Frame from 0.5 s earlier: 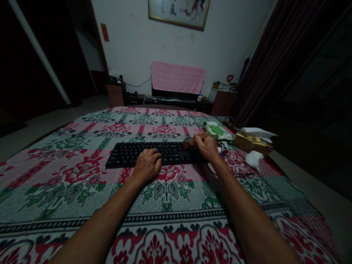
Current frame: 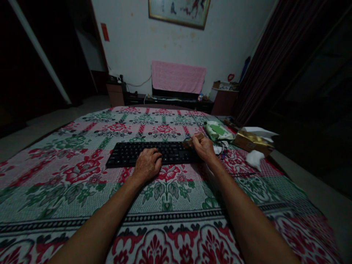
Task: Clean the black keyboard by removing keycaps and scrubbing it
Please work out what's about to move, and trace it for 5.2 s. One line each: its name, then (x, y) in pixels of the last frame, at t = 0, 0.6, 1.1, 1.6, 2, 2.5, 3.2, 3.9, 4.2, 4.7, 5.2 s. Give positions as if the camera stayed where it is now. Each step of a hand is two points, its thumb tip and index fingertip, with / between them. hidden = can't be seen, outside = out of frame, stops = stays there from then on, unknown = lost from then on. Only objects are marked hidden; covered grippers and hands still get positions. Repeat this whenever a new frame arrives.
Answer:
wooden-handled cleaning brush: (193, 141) (190, 141) (193, 147) (190, 142) (172, 136) (174, 135) (179, 137) (170, 132) (173, 136) (182, 146) (169, 130)
left hand: (160, 158)/(161, 156) (160, 159)/(161, 156) (160, 159)/(161, 156) (184, 155)/(184, 147) (176, 143)/(177, 140) (178, 137)/(178, 135) (182, 144)/(181, 145) (174, 135)/(174, 133) (178, 139)/(178, 136) (185, 151)/(184, 153) (174, 134)/(173, 132)
right hand: (193, 137)/(191, 142) (192, 138)/(188, 138) (193, 138)/(193, 147) (189, 138)/(189, 147) (192, 142)/(188, 136) (192, 148)/(189, 147) stops

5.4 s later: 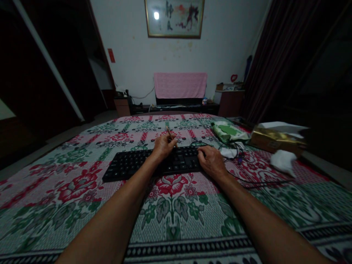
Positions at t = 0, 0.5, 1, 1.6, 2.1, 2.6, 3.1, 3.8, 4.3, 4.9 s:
wooden-handled cleaning brush: (171, 136) (172, 137) (169, 136) (169, 137) (165, 134) (163, 134) (166, 133) (172, 137) (174, 136) (177, 144)
left hand: (176, 141)/(176, 137) (177, 142)/(177, 141) (174, 140)/(174, 137) (172, 140)/(172, 138) (170, 139)/(169, 138) (166, 138)/(166, 138) (170, 137)/(169, 136) (174, 143)/(175, 142) (178, 145)/(178, 146) (182, 151)/(180, 151)

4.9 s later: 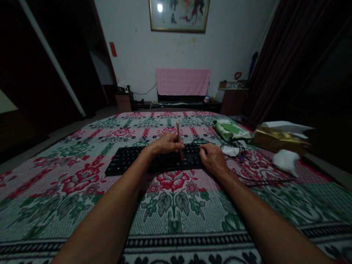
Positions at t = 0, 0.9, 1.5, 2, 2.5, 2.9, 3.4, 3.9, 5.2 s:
wooden-handled cleaning brush: (180, 141) (178, 148) (180, 139) (176, 139) (177, 137) (168, 134) (164, 132) (160, 130) (169, 136)
left hand: (184, 147)/(182, 148) (182, 156)/(182, 155) (183, 146)/(187, 144) (179, 148)/(183, 146) (176, 145)/(181, 144) (171, 141)/(173, 139) unknown
right hand: (202, 149)/(199, 149) (202, 149)/(199, 149) (202, 149)/(199, 148) (202, 149)/(199, 149) (204, 146)/(199, 145) (174, 154)/(171, 157) unknown

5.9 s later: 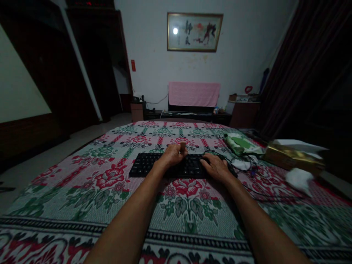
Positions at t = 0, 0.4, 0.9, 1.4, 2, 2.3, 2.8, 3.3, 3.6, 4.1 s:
wooden-handled cleaning brush: (182, 150) (171, 140) (181, 151) (183, 155) (185, 156) (187, 156) (182, 152) (182, 153) (180, 156) (180, 158)
left hand: (185, 153)/(187, 155) (175, 144)/(174, 143) (182, 152)/(184, 151) (187, 158)/(189, 157) (190, 159)/(191, 158) (190, 161)/(192, 160) (184, 156)/(188, 154) (182, 159)/(187, 160) (184, 161)/(186, 163) (184, 162)/(182, 166)

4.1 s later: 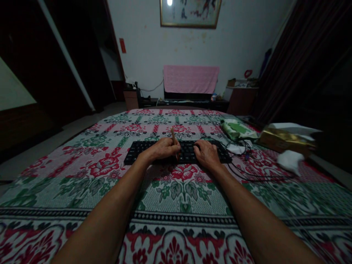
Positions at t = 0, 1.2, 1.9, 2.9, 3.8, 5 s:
wooden-handled cleaning brush: (175, 144) (170, 138) (171, 139) (170, 140) (168, 138) (167, 136)
left hand: (180, 148)/(178, 152) (176, 140)/(175, 143) (176, 142)/(176, 144) (174, 140)/(173, 144) (172, 139)/(173, 141) (170, 139)/(173, 137)
right hand: (196, 147)/(194, 146) (196, 147)/(195, 146) (196, 147)/(195, 146) (193, 142)/(191, 141) (184, 142)/(181, 141) (188, 145)/(183, 141)

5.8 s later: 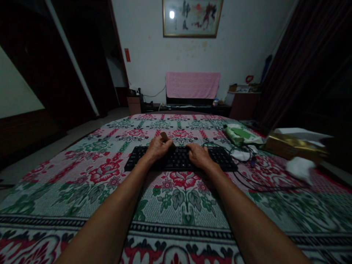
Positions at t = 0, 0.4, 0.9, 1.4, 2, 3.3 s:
wooden-handled cleaning brush: (167, 140) (162, 137) (168, 140) (163, 139) (153, 136) (166, 144)
left hand: (171, 141)/(172, 142) (165, 138)/(165, 141) (172, 141)/(173, 143) (166, 139)/(166, 143) (157, 137)/(156, 140) (166, 145)/(170, 143)

